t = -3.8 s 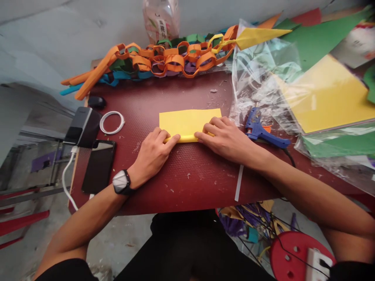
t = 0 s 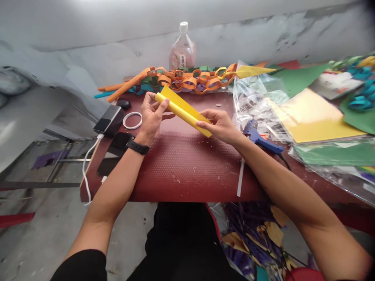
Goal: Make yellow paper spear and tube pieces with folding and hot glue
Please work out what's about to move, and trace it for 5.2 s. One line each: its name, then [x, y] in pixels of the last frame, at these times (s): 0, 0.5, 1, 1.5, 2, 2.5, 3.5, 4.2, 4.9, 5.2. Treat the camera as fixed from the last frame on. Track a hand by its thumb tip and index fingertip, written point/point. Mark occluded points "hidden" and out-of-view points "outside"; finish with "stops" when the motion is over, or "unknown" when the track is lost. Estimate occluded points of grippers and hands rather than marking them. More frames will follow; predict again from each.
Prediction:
yellow paper sheet rolled into a tube: [183, 111] [196, 100] [198, 98] [206, 97] [203, 98] [203, 99] [203, 100] [199, 100] [203, 103] [203, 102]
left hand: [171, 97]/[164, 96] [177, 105]/[177, 105] [178, 106]/[177, 105] [176, 107]/[174, 107] [182, 107]/[180, 106] [186, 108]/[183, 106] [172, 97]/[183, 106] [181, 105]/[182, 113] [191, 116]/[193, 114] [191, 118]/[191, 117]
right hand: [194, 125]/[196, 119] [221, 100]/[230, 92] [224, 96]/[217, 102] [231, 90]/[227, 97] [229, 90]/[226, 97] [228, 92]/[225, 97] [235, 89]/[227, 97] [228, 88]/[226, 97] [224, 92]/[228, 97] [226, 92]/[230, 97]

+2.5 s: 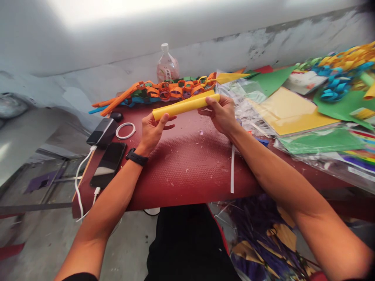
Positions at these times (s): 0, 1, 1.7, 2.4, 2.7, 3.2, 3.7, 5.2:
yellow paper sheet rolled into a tube: [186, 105] [186, 105] [183, 106] [188, 108] [188, 108] [190, 110] [190, 112] [193, 103]
left hand: [170, 113]/[169, 112] [156, 104]/[170, 112] [165, 111]/[169, 119] [176, 120]/[179, 118] [177, 122]/[178, 122] [171, 117]/[166, 113] [178, 117]/[173, 122] [176, 118]/[173, 115]
right hand: [206, 96]/[207, 101] [211, 93]/[208, 101] [206, 93]/[207, 101] [204, 97]/[210, 101] [207, 97]/[212, 101] [211, 87]/[215, 101] [208, 89]/[213, 102] [201, 98]/[204, 100]

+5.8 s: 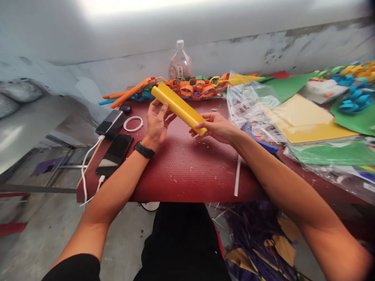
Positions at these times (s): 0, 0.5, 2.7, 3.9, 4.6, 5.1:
yellow paper sheet rolled into a tube: [179, 108] [183, 129] hidden hidden [193, 141] [193, 142]
blue hot glue gun with glue stick: [250, 133] [250, 133] [249, 135] [220, 105] [208, 113] [204, 115]
left hand: [169, 102]/[162, 98] [183, 113]/[176, 94] unknown
right hand: [193, 126]/[192, 123] [183, 146]/[180, 137] [250, 145]/[253, 142] [212, 110]/[216, 112] [199, 118]/[205, 120] [196, 122]/[202, 123]

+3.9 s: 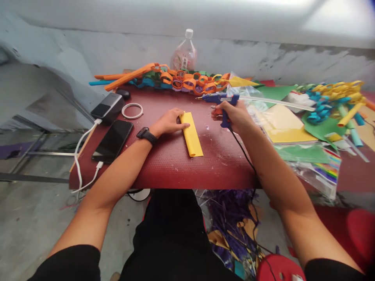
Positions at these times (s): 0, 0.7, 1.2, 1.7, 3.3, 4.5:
blue hot glue gun with glue stick: [223, 102] [210, 109] [206, 111] [208, 117] [212, 119] [210, 126]
right hand: [215, 106]/[220, 108] [201, 113]/[207, 115] [198, 117]/[204, 118] [202, 125]/[209, 124] [205, 128]/[211, 129] [205, 136]/[211, 135]

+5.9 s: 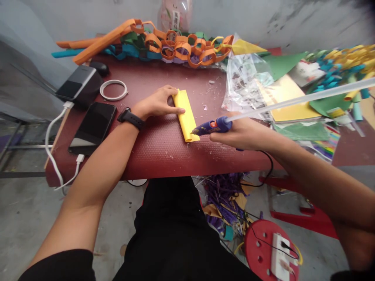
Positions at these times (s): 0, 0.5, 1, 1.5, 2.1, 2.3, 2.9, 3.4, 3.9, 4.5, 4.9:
blue hot glue gun with glue stick: [216, 126] [228, 113] [205, 76] [198, 69] [198, 75] [201, 80] [222, 118] [214, 93] [211, 89] [215, 89] [219, 90]
right hand: [208, 139]/[208, 141] [214, 128]/[214, 126] [194, 91]/[198, 89] [188, 87]/[194, 84] [189, 92]/[195, 88] [192, 97]/[198, 94] [213, 132]/[224, 130] [207, 109]/[211, 110] [204, 105]/[208, 104] [202, 103]/[210, 103] [204, 104]/[212, 104]

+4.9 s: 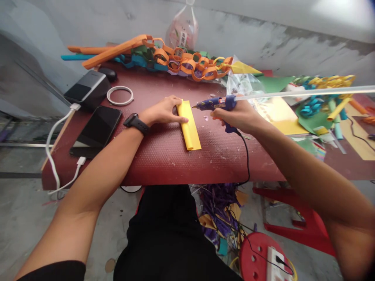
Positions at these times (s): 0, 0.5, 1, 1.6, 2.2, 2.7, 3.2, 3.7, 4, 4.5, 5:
blue hot glue gun with glue stick: [221, 104] [231, 105] [225, 109] [206, 169] [205, 174] [234, 115] [216, 98] [209, 107] [213, 119] [220, 112] [213, 109]
right hand: [207, 116]/[215, 116] [216, 111]/[223, 110] [212, 126]/[228, 114] [192, 174]/[210, 178] [201, 178]/[208, 180] [221, 124]/[230, 124] [205, 107]/[212, 108] [203, 116]/[208, 117] [208, 128]/[209, 130] [210, 121]/[219, 124] [205, 117]/[214, 119]

